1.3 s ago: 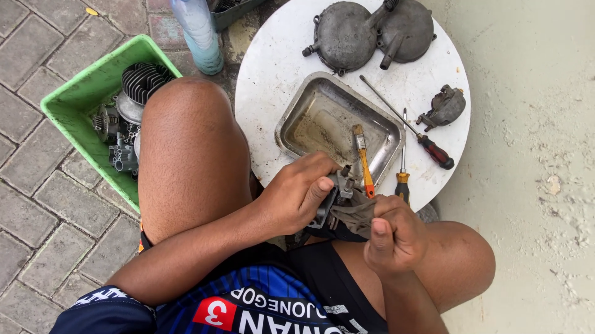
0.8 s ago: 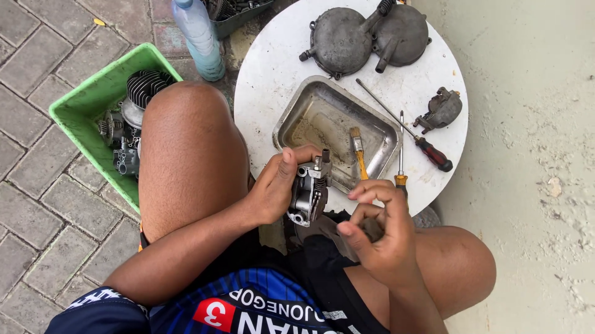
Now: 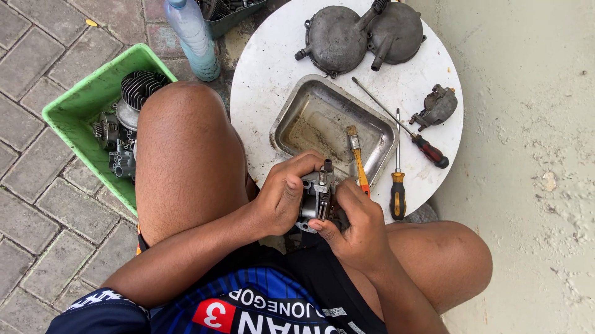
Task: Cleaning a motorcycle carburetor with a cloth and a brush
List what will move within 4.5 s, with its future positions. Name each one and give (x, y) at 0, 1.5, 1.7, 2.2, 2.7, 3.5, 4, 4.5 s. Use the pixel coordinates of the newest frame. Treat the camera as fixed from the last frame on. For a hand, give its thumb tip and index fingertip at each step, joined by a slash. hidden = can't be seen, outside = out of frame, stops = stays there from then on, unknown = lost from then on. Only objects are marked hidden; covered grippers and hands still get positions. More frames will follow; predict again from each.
grey metal carburetor part: (319, 197) (312, 167) (309, 162) (298, 170) (293, 158) (295, 169) (301, 171) (300, 183)
left hand: (289, 176)/(331, 180) (285, 139)/(312, 146) (283, 138)/(299, 144) (262, 161)/(284, 159) (270, 137)/(303, 136) (268, 160)/(313, 139) (271, 169)/(316, 141) (271, 191)/(320, 156)
right hand: (309, 220)/(333, 210) (343, 237)/(367, 224) (364, 234)/(375, 231) (399, 194)/(394, 219) (373, 231)/(402, 225) (404, 235)/(402, 238) (362, 236)/(375, 237) (355, 240)/(356, 235)

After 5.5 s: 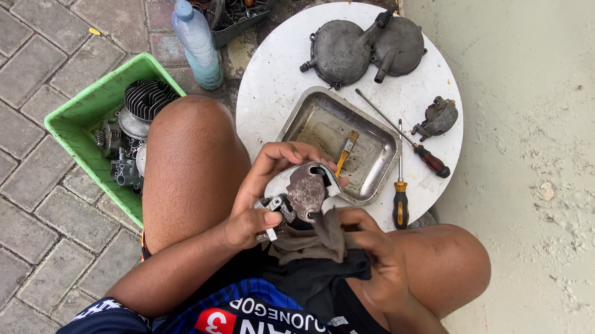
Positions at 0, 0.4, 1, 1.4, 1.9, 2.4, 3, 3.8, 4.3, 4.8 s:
grey metal carburetor part: (299, 196) (319, 214) (318, 173) (322, 175) (321, 174) (324, 195) (326, 227) (342, 198) (327, 193) (328, 193)
black and brown cloth: (316, 255) (343, 244) (352, 218) (325, 222) (334, 215) (350, 217) (352, 230) (341, 248) (322, 235) (320, 235)
left hand: (277, 212)/(300, 163) (304, 234)/(322, 190) (292, 173)/(329, 138) (296, 168)/(335, 142) (305, 182)/(335, 141) (309, 201)/(345, 162) (305, 194)/(351, 197) (322, 185)/(340, 184) (316, 175)/(339, 183) (318, 170)/(326, 195)
right hand: (348, 257)/(333, 252) (368, 240)/(365, 216) (390, 227)/(403, 201) (351, 221)/(347, 198) (365, 220)/(363, 197) (382, 210)/(376, 205) (366, 230)/(349, 221) (360, 243)/(363, 233) (329, 230)/(340, 197) (332, 233)/(334, 202)

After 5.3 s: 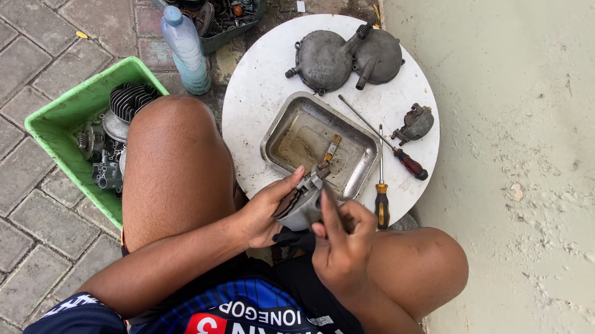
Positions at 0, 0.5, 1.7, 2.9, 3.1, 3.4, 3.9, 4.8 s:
grey metal carburetor part: (303, 200) (308, 203) (289, 178) (300, 203) (301, 206) (301, 203) (284, 190) (270, 169)
black and brown cloth: (305, 236) (328, 223) (317, 240) (306, 217) (298, 229) (309, 224) (326, 238) (303, 227)
left hand: (300, 169)/(327, 188) (304, 176)/(321, 178) (270, 147)/(305, 147) (293, 177)/(321, 179) (295, 177)/(322, 190) (295, 172)/(320, 182) (267, 149)/(308, 148) (252, 137)/(291, 140)
right hand: (322, 227)/(331, 195) (343, 234)/(357, 194) (343, 238)/(335, 220) (287, 240)/(307, 197) (297, 239)/(300, 192) (304, 232)/(301, 193) (370, 241)/(378, 208) (318, 242)/(332, 207)

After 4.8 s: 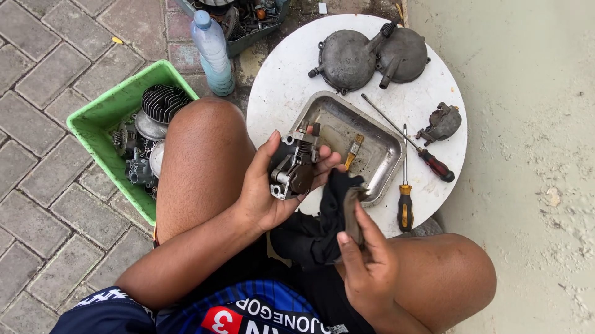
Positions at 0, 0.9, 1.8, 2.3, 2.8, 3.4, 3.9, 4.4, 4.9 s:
grey metal carburetor part: (294, 165) (325, 163) (340, 186) (340, 193) (308, 183) (326, 186) (325, 184) (322, 181) (320, 186)
black and brown cloth: (325, 223) (318, 204) (329, 213) (331, 222) (339, 241) (328, 232) (319, 223) (314, 221) (319, 219)
left hand: (276, 134)/(315, 136) (306, 154)/(322, 141) (323, 185)/(345, 176) (318, 207)/(347, 181) (273, 155)/(318, 153) (307, 158)/(336, 163) (306, 161)/(337, 165) (302, 155)/(331, 161) (304, 151)/(332, 162)
right hand: (340, 238)/(355, 204) (326, 231)/(315, 205) (329, 235)/(343, 201) (322, 232)/(340, 199) (367, 250)/(369, 214) (337, 231)/(333, 201) (324, 221)/(322, 195) (323, 212)/(326, 189) (327, 214)/(329, 195)

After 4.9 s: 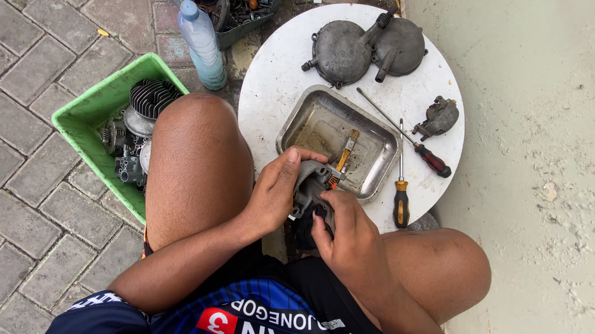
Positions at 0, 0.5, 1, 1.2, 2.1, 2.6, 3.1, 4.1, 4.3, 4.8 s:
grey metal carburetor part: (313, 186) (306, 181) (302, 181) (301, 184) (317, 191) (313, 195) (320, 187) (318, 196) (320, 194) (307, 177)
black and brown cloth: (312, 219) (318, 218) (318, 221) (314, 228) (316, 225) (308, 261) (309, 218) (307, 226) (307, 221) (332, 223)
left hand: (296, 150)/(326, 160) (296, 144)/(321, 157) (288, 148)/(312, 154) (283, 151)/(313, 158) (299, 187)/(328, 176) (283, 208)/(320, 180) (302, 181)/(330, 173) (320, 163)/(324, 184) (315, 157)/(322, 178) (297, 143)/(309, 171)
right hand: (320, 214)/(323, 195) (339, 224)/(341, 196) (337, 219)/(338, 225) (346, 238)/(358, 255) (310, 227)/(312, 219) (304, 232)/(310, 245) (317, 229)/(307, 206) (324, 216)/(321, 200) (327, 209)/(322, 196) (367, 226)/(359, 212)

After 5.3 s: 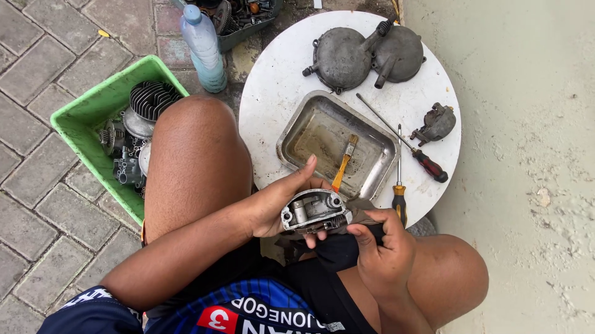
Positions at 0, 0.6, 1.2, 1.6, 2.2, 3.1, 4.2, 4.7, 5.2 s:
grey metal carburetor part: (314, 212) (310, 215) (310, 191) (321, 183) (322, 202) (319, 220) (316, 198) (307, 195) (316, 184)
black and brown cloth: (344, 234) (382, 237) (329, 219) (350, 210) (346, 214) (350, 225) (336, 212) (343, 224) (319, 209)
left hand: (315, 158)/(338, 202) (321, 188)/(348, 192) (308, 154)/(325, 165) (315, 168)/(325, 168) (320, 173)/(330, 188) (336, 205)/(356, 207) (324, 177)/(341, 180) (310, 162)/(333, 163) (315, 165)/(340, 165)
right hand: (353, 225)/(362, 219) (448, 216)/(427, 217) (320, 239)/(315, 217) (339, 219)/(361, 190) (312, 231)/(349, 195) (320, 246)/(346, 217) (323, 235)/(323, 208) (352, 234)/(348, 220) (323, 235)/(304, 226)

